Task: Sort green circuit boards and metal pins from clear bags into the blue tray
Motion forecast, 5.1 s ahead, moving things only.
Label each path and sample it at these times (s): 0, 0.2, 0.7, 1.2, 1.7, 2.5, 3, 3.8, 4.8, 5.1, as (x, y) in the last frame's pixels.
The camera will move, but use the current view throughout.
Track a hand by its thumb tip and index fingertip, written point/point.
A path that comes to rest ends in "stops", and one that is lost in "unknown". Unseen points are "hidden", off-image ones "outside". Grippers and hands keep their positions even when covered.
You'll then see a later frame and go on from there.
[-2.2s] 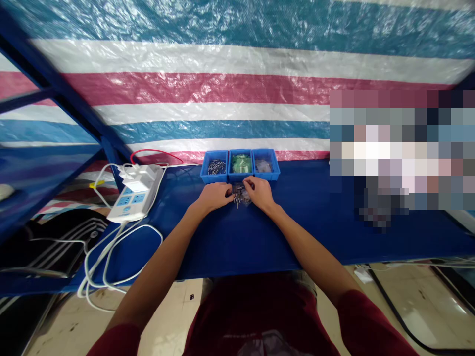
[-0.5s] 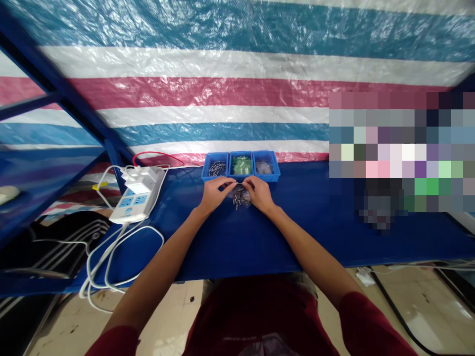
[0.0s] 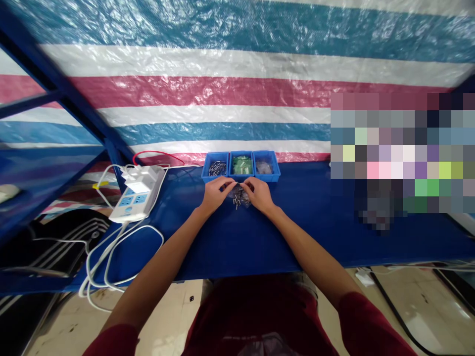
small bunch of metal pins: (238, 183) (238, 183) (232, 181) (235, 181) (235, 185) (219, 166) hidden hidden hidden hidden
left hand: (237, 183)/(235, 184) (237, 183)/(235, 185) (232, 178)/(229, 182) (235, 181)/(238, 181) (237, 182)/(233, 178) (219, 168)/(220, 166) (230, 179)/(233, 180) (238, 186)/(241, 183) (237, 184)/(236, 184) (239, 185)/(236, 186)
right hand: (241, 184)/(244, 190) (241, 183)/(245, 190) (243, 181)/(245, 191) (244, 180)/(244, 189) (238, 186)/(236, 189) (244, 183)/(240, 182) (241, 194)/(243, 194) (244, 185)/(243, 187) stops

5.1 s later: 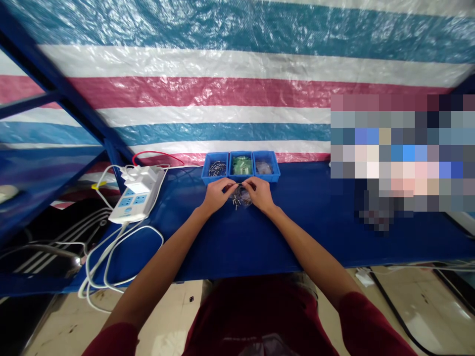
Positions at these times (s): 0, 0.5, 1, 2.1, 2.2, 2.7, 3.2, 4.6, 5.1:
small bunch of metal pins: (240, 184) (237, 181) (236, 181) (217, 170) hidden hidden hidden hidden hidden
left hand: (238, 185)/(236, 187) (235, 179)/(235, 180) (234, 182)/(239, 181) (217, 171)/(219, 171) (223, 175)/(225, 176) (231, 185)/(234, 186) (232, 189)/(234, 190) (237, 187)/(237, 188) (235, 180)/(236, 182)
right hand: (243, 182)/(242, 188) (241, 183)/(242, 190) (245, 179)/(243, 184) (236, 190)/(240, 189) (233, 198)/(241, 192) (240, 194)/(243, 195) (235, 201)/(239, 191) (241, 182)/(241, 189) (240, 183)/(243, 190)

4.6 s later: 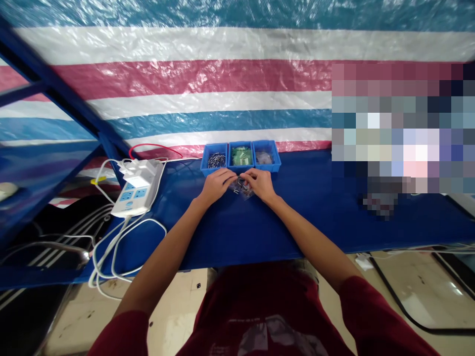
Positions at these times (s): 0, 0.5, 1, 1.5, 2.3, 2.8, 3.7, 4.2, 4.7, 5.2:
small bunch of metal pins: (238, 176) (238, 173) (231, 168) (236, 176) (224, 169) (217, 161) hidden hidden hidden hidden
small bunch of metal pins: hidden hidden hidden hidden hidden hidden hidden (235, 188) (235, 188) (238, 179)
left hand: (237, 178)/(237, 179) (235, 171)/(235, 173) (231, 169)/(233, 168) (237, 175)/(233, 169) (225, 168)/(225, 174) (221, 164)/(220, 162) (232, 175)/(235, 177) (233, 191)/(230, 190) (232, 189)/(231, 191) (236, 179)/(236, 181)
right hand: (241, 173)/(241, 181) (240, 174)/(243, 181) (246, 169)/(245, 179) (240, 176)/(237, 179) (243, 171)/(240, 177) (235, 185)/(237, 182) (245, 182)/(244, 183) (243, 184)/(244, 183) (244, 181)/(244, 181) (240, 176)/(238, 179)

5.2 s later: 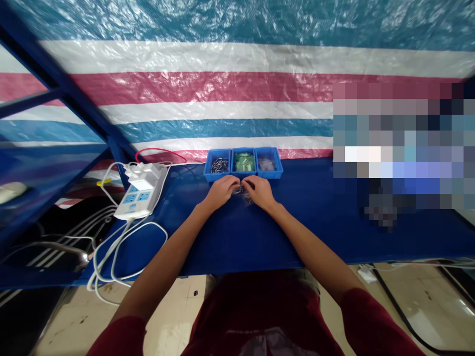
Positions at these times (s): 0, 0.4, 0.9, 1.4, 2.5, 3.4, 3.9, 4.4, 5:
small bunch of metal pins: (240, 184) (241, 181) (240, 179) (239, 181) (236, 192) (241, 181) (237, 176) (235, 175) (240, 185)
left hand: (238, 184)/(239, 186) (239, 181)/(238, 182) (239, 178)/(237, 181) (240, 181)/(236, 181) (235, 194)/(232, 193) (240, 181)/(237, 185) (235, 175)/(235, 176) (237, 177)/(235, 176) (243, 186)/(239, 178)

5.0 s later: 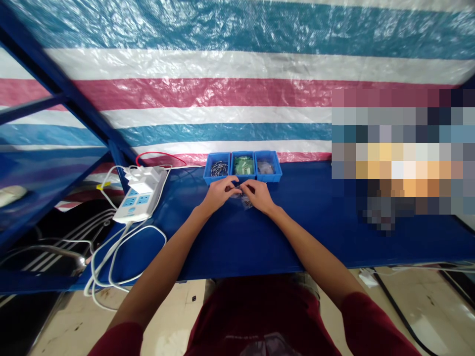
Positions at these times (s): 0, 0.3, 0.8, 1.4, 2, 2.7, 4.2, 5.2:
small bunch of metal pins: (239, 188) (237, 181) (221, 169) hidden hidden hidden hidden hidden
left hand: (242, 189)/(239, 182) (233, 182)/(236, 182) (221, 172)/(222, 171) (234, 182)/(235, 184) (236, 186)/(238, 187) (238, 186)/(238, 186) (237, 182)/(237, 182) (237, 181)/(235, 181)
right hand: (241, 185)/(239, 191) (244, 182)/(241, 185) (243, 195)/(248, 193) (249, 192)/(249, 191) (250, 190)/(250, 190) (243, 184)/(241, 187) (240, 184)/(243, 191) (253, 184)/(249, 191)

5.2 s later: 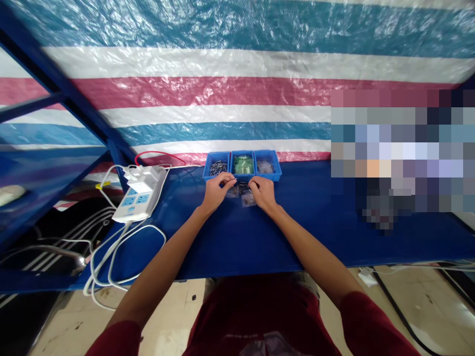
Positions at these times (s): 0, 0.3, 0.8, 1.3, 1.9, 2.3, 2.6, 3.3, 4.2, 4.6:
small clear plastic bag: (232, 193) (232, 193) (232, 193) (232, 193) (232, 193) (232, 193) (232, 193) (233, 192) (239, 180) (241, 183)
small bunch of metal pins: (235, 180) (237, 182) (237, 180) (238, 180) (240, 181) (238, 178) (219, 166) hidden hidden hidden
left hand: (236, 180)/(235, 180) (238, 182)/(236, 183) (236, 180)/(238, 181) (237, 182)/(239, 181) (238, 182)/(236, 182) (236, 179)/(238, 180) (218, 170)/(219, 167) (234, 193)/(233, 193) (236, 177)/(235, 174) (240, 182)/(238, 180)
right hand: (252, 183)/(249, 190) (250, 182)/(247, 189) (252, 183)/(249, 190) (251, 178)/(245, 182) (243, 181)/(241, 185) (243, 180)/(242, 186) (246, 180)/(246, 186) (248, 183)/(246, 187) (247, 180)/(239, 174) (243, 180)/(242, 186)

